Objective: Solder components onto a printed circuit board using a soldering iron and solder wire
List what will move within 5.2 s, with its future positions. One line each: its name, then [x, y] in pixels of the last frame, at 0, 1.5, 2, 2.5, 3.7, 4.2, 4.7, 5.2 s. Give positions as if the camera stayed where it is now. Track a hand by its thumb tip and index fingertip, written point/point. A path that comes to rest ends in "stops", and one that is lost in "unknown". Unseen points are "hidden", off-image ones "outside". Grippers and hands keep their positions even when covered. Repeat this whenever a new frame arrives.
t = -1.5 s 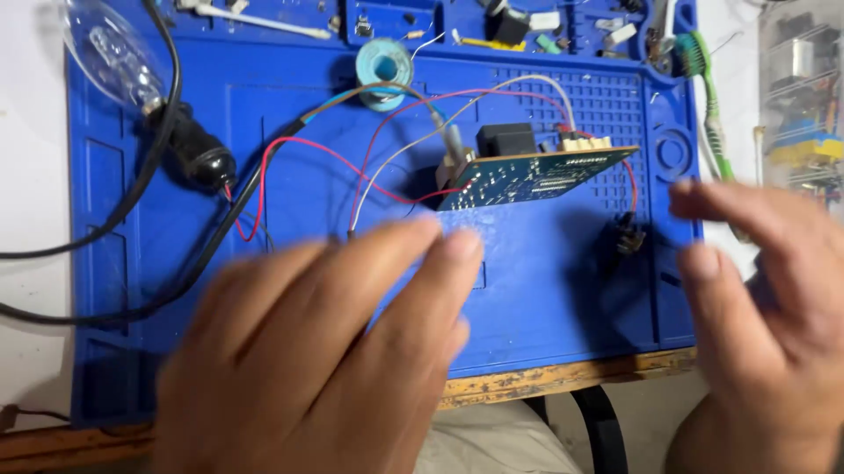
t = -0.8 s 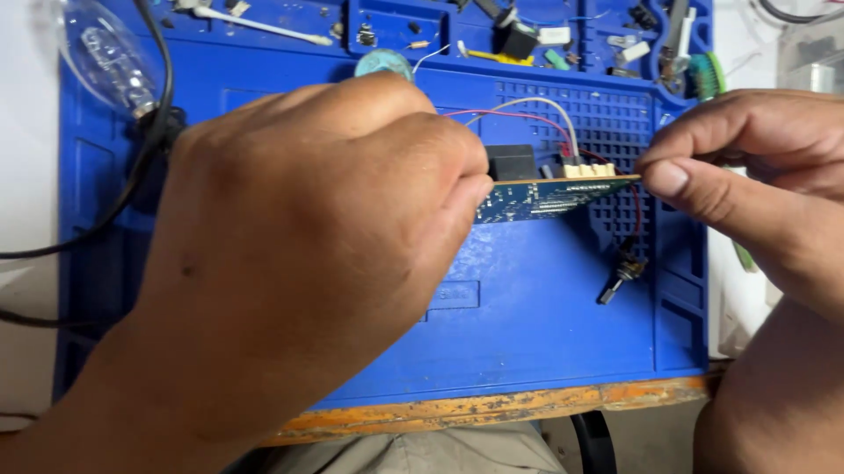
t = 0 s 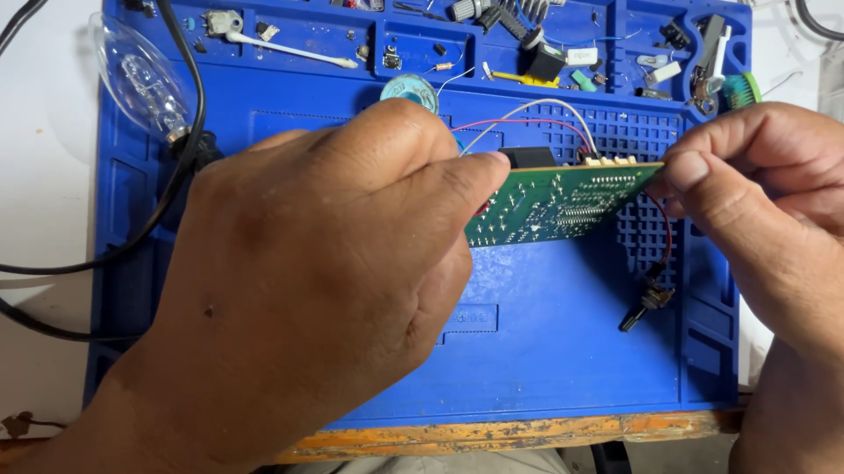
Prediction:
left hand: [434, 206]/[460, 213] [435, 191]/[475, 138] [441, 187]/[478, 138] [434, 202]/[480, 141] [447, 232]/[491, 157] [434, 227]/[484, 155] [437, 206]/[484, 151] [437, 200]/[480, 153]
right hand: [677, 156]/[670, 172] [683, 157]/[674, 165] [681, 160]/[673, 165] [679, 160]/[676, 168] [687, 153]/[684, 156] [685, 153]/[682, 158] [684, 156]/[680, 162] [682, 160]/[680, 166]

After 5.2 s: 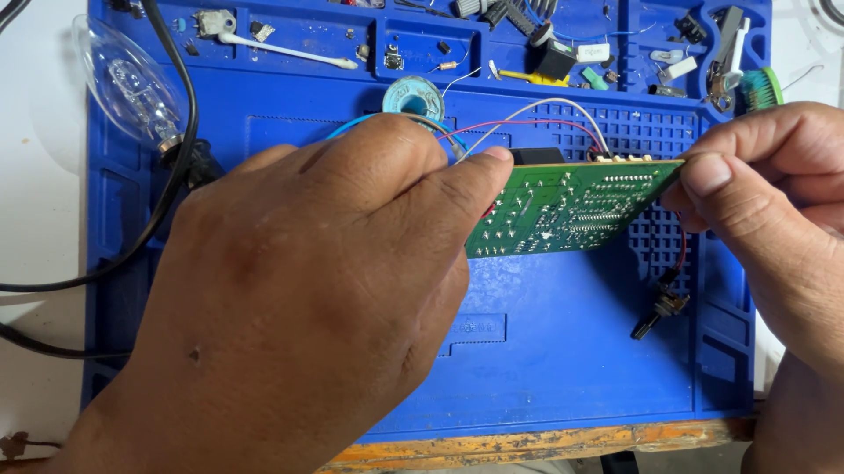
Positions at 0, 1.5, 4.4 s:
left hand: [443, 211]/[490, 162] [435, 236]/[496, 172] unknown
right hand: [700, 162]/[697, 168] [696, 166]/[689, 174] [676, 108]/[674, 107]

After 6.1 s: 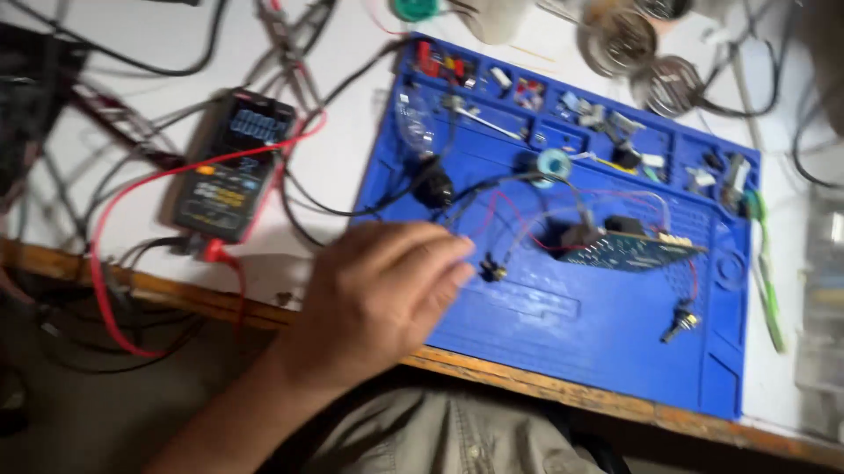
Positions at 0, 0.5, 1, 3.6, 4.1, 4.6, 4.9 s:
light blue spool of solder wire: [551, 167] [546, 177] [549, 298] hidden hidden [569, 447] hidden
yellow-handled soldering iron: hidden outside outside hidden hidden outside [822, 314]
left hand: [473, 268]/[466, 247] [514, 186]/[574, 173] [562, 323]/[574, 280] outside unknown

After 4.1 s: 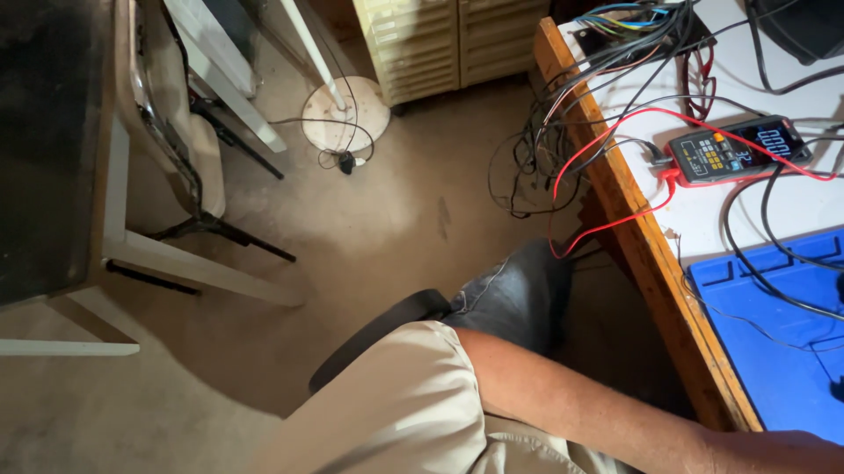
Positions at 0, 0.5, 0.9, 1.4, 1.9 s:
yellow-handled soldering iron: hidden outside outside [793, 301] [769, 320]

